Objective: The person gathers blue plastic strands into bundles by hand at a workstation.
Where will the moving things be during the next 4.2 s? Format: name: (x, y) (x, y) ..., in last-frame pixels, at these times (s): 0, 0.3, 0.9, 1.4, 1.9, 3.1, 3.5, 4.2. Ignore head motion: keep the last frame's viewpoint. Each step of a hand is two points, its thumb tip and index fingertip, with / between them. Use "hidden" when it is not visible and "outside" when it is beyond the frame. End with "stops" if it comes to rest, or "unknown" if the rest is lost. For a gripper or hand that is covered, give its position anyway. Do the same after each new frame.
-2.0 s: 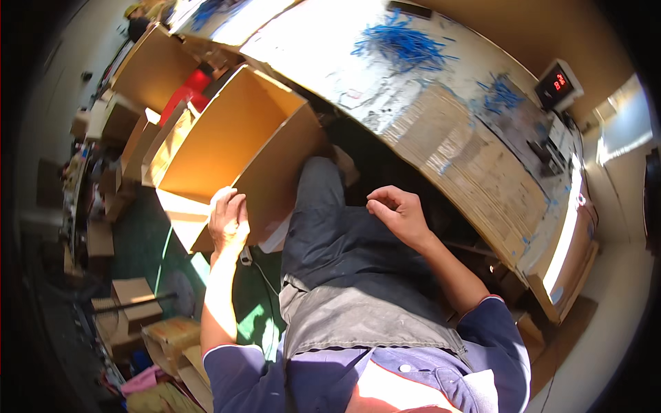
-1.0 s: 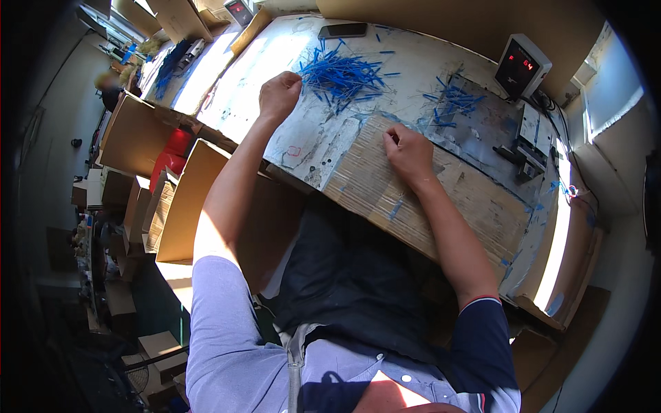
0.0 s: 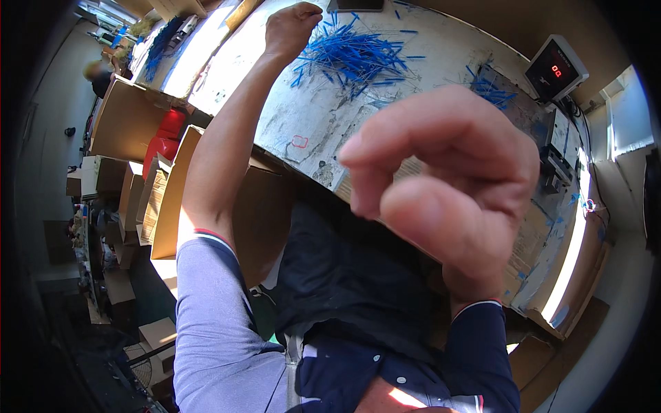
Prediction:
bundle of blue plastic strands: hidden hidden (365, 78) (381, 64) (346, 81) (407, 64) (414, 62) (419, 51)
left hand: (319, 15)/(317, 9) (294, 14)/(294, 6) (309, 51)/(303, 44) (296, 56)/(297, 48) (334, 81)/(333, 77) (337, 50)/(337, 42) (338, 46)/(337, 42) (352, 61)/(359, 42)
right hand: (388, 203)/(358, 145) (390, 55)/(391, 55) (368, 82)/(359, 84) (378, 75)/(370, 74) (352, 94)/(350, 95) (401, 73)/(390, 72) (405, 70)/(394, 70) (414, 61)/(404, 62)

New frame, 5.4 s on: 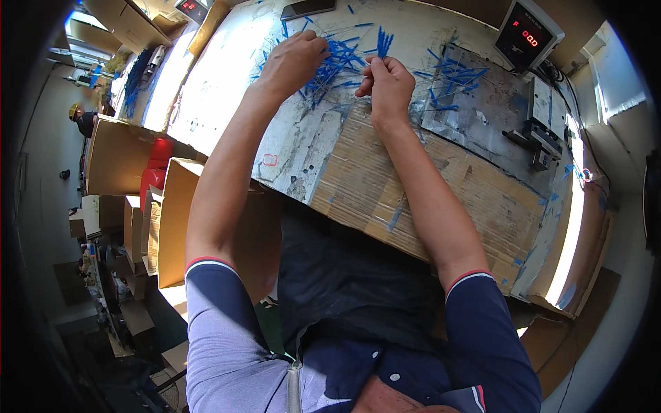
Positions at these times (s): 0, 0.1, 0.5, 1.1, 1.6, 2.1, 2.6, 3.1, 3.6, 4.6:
bundle of blue plastic strands: (383, 45) (381, 45) (354, 37) (331, 63) (315, 86) (320, 88) (326, 85) (346, 89) (345, 83) (330, 84)
left hand: (323, 53)/(323, 46) (321, 40)/(319, 34) (316, 50)/(313, 51) (319, 50)/(321, 48) (292, 11)/(288, 3) (314, 13)/outside (303, 7)/outside (252, 62)/(250, 55) (261, 108)/(258, 101) (246, 106)/(245, 106)
right hand: (376, 57)/(366, 60) (374, 57)/(364, 60) (356, 52)/(351, 52) (329, 76)/(325, 87) (322, 97)/(324, 100) (326, 102)/(330, 101) (326, 100)/(329, 99) (336, 91)/(337, 91) (333, 88)/(333, 87) (321, 93)/(319, 99)

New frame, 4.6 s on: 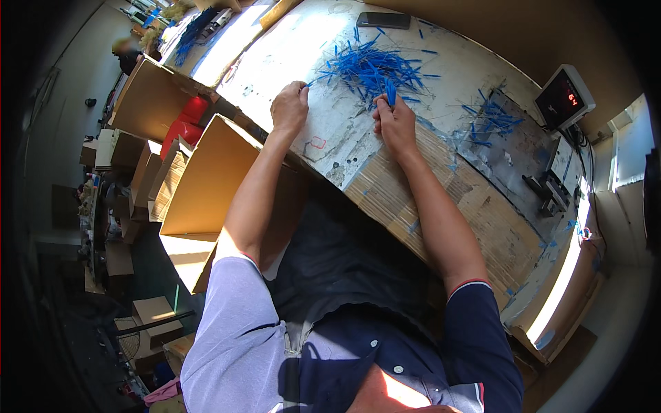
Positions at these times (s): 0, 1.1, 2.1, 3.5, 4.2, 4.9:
left hand: (307, 88)/(304, 88) (324, 74)/(322, 71) (338, 58)/(333, 53) (328, 58)/(330, 55) (355, 55)/(348, 49) (328, 33)/(325, 30)

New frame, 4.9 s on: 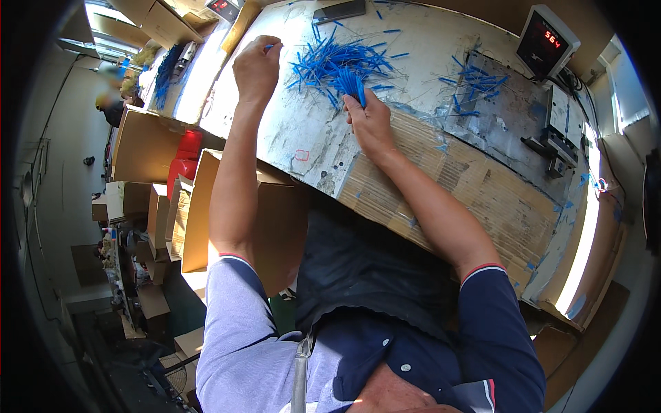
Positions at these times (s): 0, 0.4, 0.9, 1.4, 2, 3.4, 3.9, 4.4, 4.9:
bundle of blue plastic strands: (353, 88) (352, 87) (334, 96) (349, 86) (369, 79) (351, 89) (407, 66) stops
left hand: (280, 44)/(277, 42) (314, 88)/(314, 83) (319, 100)/(318, 98) (296, 99)/(295, 94) (328, 108)/(323, 102) (330, 92)/(332, 89) (337, 87)/(337, 68) (340, 90)/(346, 78) (321, 59)/(319, 50)
right hand: (344, 99)/(350, 103) (351, 84)/(351, 80) (337, 110)/(332, 104) (335, 101)/(332, 99) (347, 87)/(345, 89) (343, 100)/(336, 100) (392, 68)/(387, 68) (390, 69)/(387, 70) (386, 65)/(381, 66)

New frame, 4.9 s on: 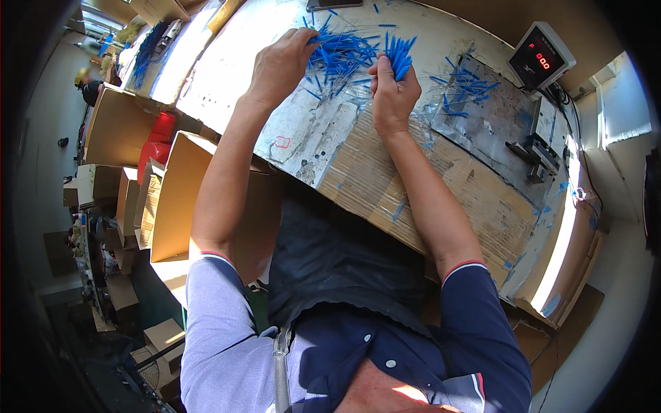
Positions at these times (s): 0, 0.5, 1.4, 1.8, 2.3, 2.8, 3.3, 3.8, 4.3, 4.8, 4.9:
bundle of blue plastic strands: (399, 60) (354, 62) (365, 65) (342, 88) (402, 89) (398, 84) (390, 83) (395, 80) (364, 83) (377, 75) (381, 75)
left hand: (317, 43)/(315, 34) (323, 61)/(335, 46) (286, 127)/(283, 120) (302, 112)/(304, 114) (329, 107)/(332, 103) (349, 87)/(333, 75) (335, 78)/(334, 75) (306, 57)/(304, 58) (315, 39)/(312, 41) (298, 59)/(299, 63) (292, 58)/(294, 61)
right hand: (382, 57)/(377, 57) (345, 73)/(348, 71) (346, 75)/(342, 75) (333, 99)/(327, 98) (383, 91)/(378, 90) (383, 88)/(379, 89) (378, 88)/(374, 88) (381, 85)/(377, 85) (354, 91)/(349, 86) (365, 84)/(362, 80) (369, 83)/(366, 81)

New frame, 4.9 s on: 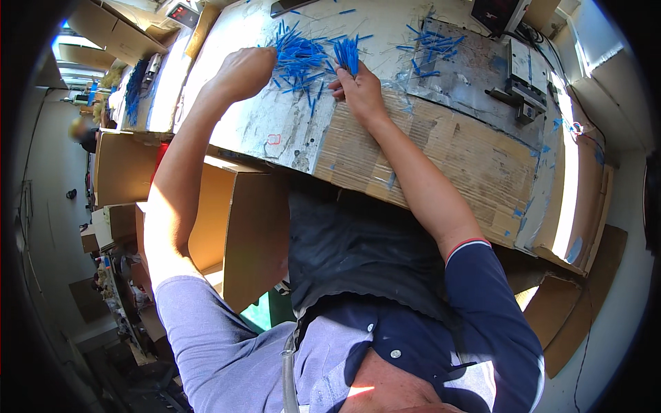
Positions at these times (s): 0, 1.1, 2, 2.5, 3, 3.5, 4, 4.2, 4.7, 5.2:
bundle of blue plastic strands: (348, 58) (362, 57) (349, 64) (340, 83) (359, 75) (367, 66) (365, 68) (365, 68) (360, 73) (350, 75)
left hand: (262, 63)/(265, 65) (254, 84)/(255, 84) (336, 89)/(338, 75) (288, 79)/(289, 65) (279, 74)/(275, 65) (309, 127)/(303, 128) (317, 112)/(310, 112) (313, 115)/(305, 115) (333, 95)/(329, 90) (305, 83)/(299, 89)
right hand: (338, 68)/(336, 67) (347, 68)/(343, 73) (332, 78)/(328, 74) (331, 99)/(329, 95) (334, 94)/(330, 90) (348, 78)/(345, 77) (347, 80)/(344, 79) (347, 81)/(343, 81) (343, 81)/(339, 78) (336, 89)/(333, 85)

